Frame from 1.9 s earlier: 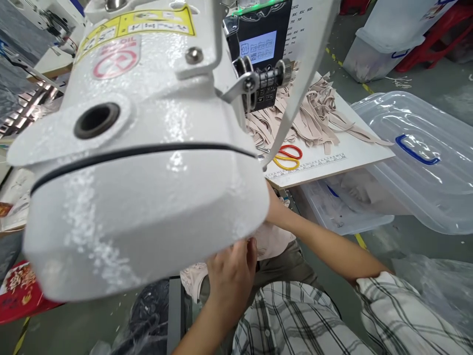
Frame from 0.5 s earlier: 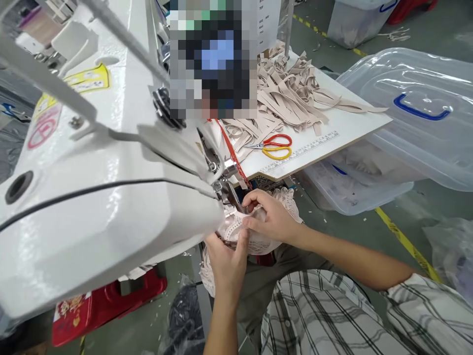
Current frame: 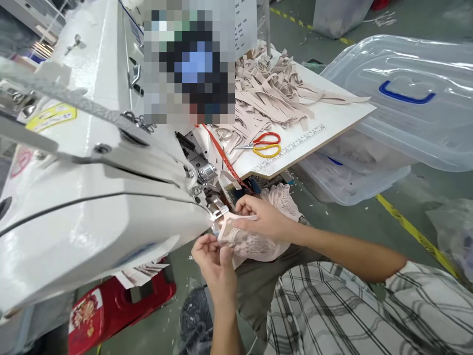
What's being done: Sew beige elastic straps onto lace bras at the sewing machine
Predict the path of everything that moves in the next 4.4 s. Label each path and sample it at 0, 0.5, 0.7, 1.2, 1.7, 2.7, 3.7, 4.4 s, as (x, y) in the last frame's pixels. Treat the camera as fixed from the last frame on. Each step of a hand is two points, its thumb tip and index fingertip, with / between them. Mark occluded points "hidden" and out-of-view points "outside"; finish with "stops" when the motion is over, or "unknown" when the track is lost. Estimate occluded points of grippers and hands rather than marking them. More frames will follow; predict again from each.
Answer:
beige lace bra: (250, 240) (281, 262) (282, 276) (239, 288) (241, 260) (237, 271) (225, 280) (228, 257)
left hand: (223, 244)/(210, 238) (236, 247)/(259, 246) (237, 255)/(259, 253) (87, 302)/(99, 307) (147, 283)/(160, 288) (207, 269)/(218, 266) (241, 290)/(243, 290) (233, 263)/(237, 256)
right hand: (233, 224)/(236, 215) (262, 256)/(258, 255) (263, 266)/(260, 263) (281, 258)/(292, 257) (268, 241)/(277, 230) (233, 249)/(239, 249) (241, 295)/(255, 284) (241, 266)/(238, 267)

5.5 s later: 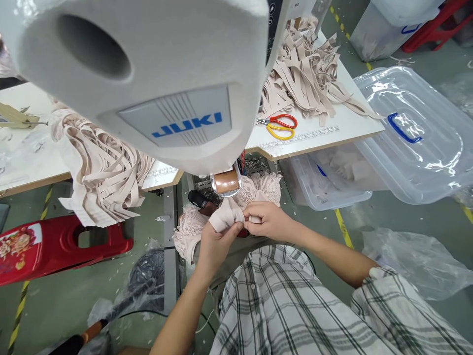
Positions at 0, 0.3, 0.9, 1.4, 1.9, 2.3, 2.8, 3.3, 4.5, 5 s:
beige lace bra: (235, 212) (232, 209) (241, 208) (244, 205) (235, 211) (220, 193) (226, 192) (227, 193) (224, 200) (244, 201)
left hand: (241, 222)/(243, 221) (236, 218)/(240, 222) (248, 222)/(253, 221) (250, 216)/(248, 225) (227, 212)/(232, 205) (229, 233)/(208, 193) (227, 203)/(234, 182) (226, 202)/(234, 181) (223, 200)/(226, 181) (226, 201)/(225, 176)
right hand: (246, 222)/(249, 229) (252, 213)/(247, 216) (255, 220)/(253, 216) (252, 221)/(252, 221) (251, 211)/(249, 212) (241, 182)/(248, 184) (240, 178)/(244, 184) (237, 174)/(233, 178) unknown

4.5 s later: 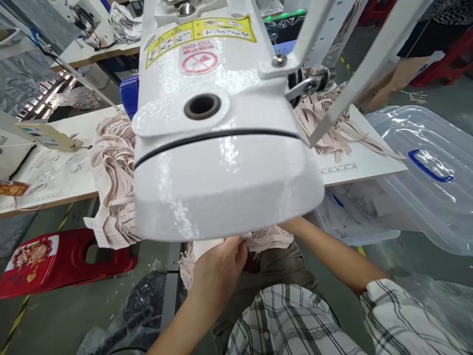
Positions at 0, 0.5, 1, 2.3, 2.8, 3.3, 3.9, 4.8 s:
beige lace bra: (240, 242) (261, 245) (261, 234) (268, 248) (280, 244) (284, 249) (259, 241) (250, 251)
red and yellow scissors: (297, 161) (297, 161) (297, 161) (297, 161) (297, 161) (297, 161) (297, 161) (298, 262)
left hand: (239, 241)/(242, 220) (242, 242)/(242, 216) (241, 242)/(236, 216) (293, 292)/(276, 257) (331, 271)/(322, 254) (332, 259)/(319, 251) (258, 251)/(258, 266) (241, 250)/(241, 257)

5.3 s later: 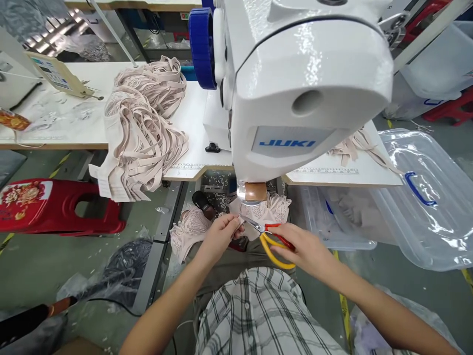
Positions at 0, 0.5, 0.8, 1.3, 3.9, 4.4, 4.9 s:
beige lace bra: (250, 217) (245, 219) (243, 216) (241, 221) (240, 208) (243, 207) (253, 201)
red and yellow scissors: (271, 240) (271, 247) (260, 237) (287, 229) hidden hidden (309, 153)
left hand: (244, 219)/(242, 229) (236, 216)/(234, 227) (236, 216)/(233, 228) (230, 214)/(227, 226) (246, 213)/(248, 189) stops
right hand: (273, 243)/(265, 233) (272, 259)/(263, 239) (260, 245)/(253, 229) (283, 227)/(277, 217) unknown

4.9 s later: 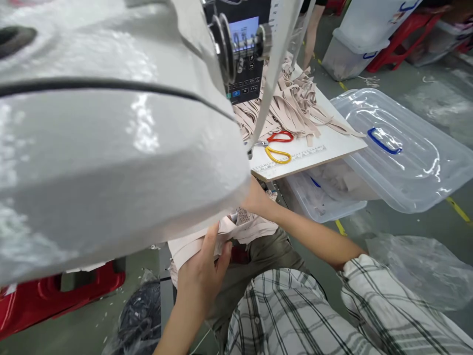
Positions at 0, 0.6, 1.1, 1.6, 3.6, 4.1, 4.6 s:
beige lace bra: (229, 227) (232, 223) (234, 222) (244, 238) (349, 312) (272, 222) hidden
stack of beige lace bras: (262, 227) (262, 227) (262, 227) (262, 227) (262, 227) (280, 224) (287, 212)
left hand: (226, 241)/(218, 215) (230, 241)/(223, 214) (238, 238)/(230, 212) unknown
right hand: (219, 186)/(218, 184) (232, 182)/(231, 183) (240, 186)/(237, 187) (254, 232)/(253, 227) (359, 323)/(326, 303) unknown

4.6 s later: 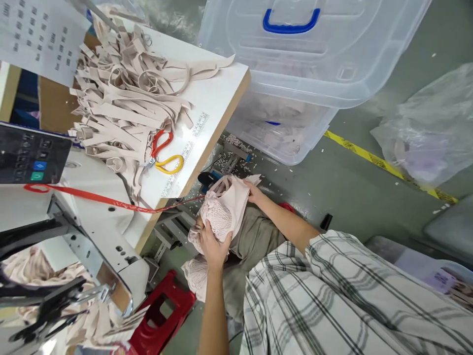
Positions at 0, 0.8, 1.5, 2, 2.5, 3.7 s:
stack of beige lace bras: (223, 212) (226, 193) (223, 192) (231, 187) (227, 190) (221, 209)
left hand: (227, 232)/(205, 221) (232, 232)/(209, 221) (234, 231)/(211, 220) (234, 231)/(212, 220) (235, 231)/(214, 220) (248, 185)/(244, 180)

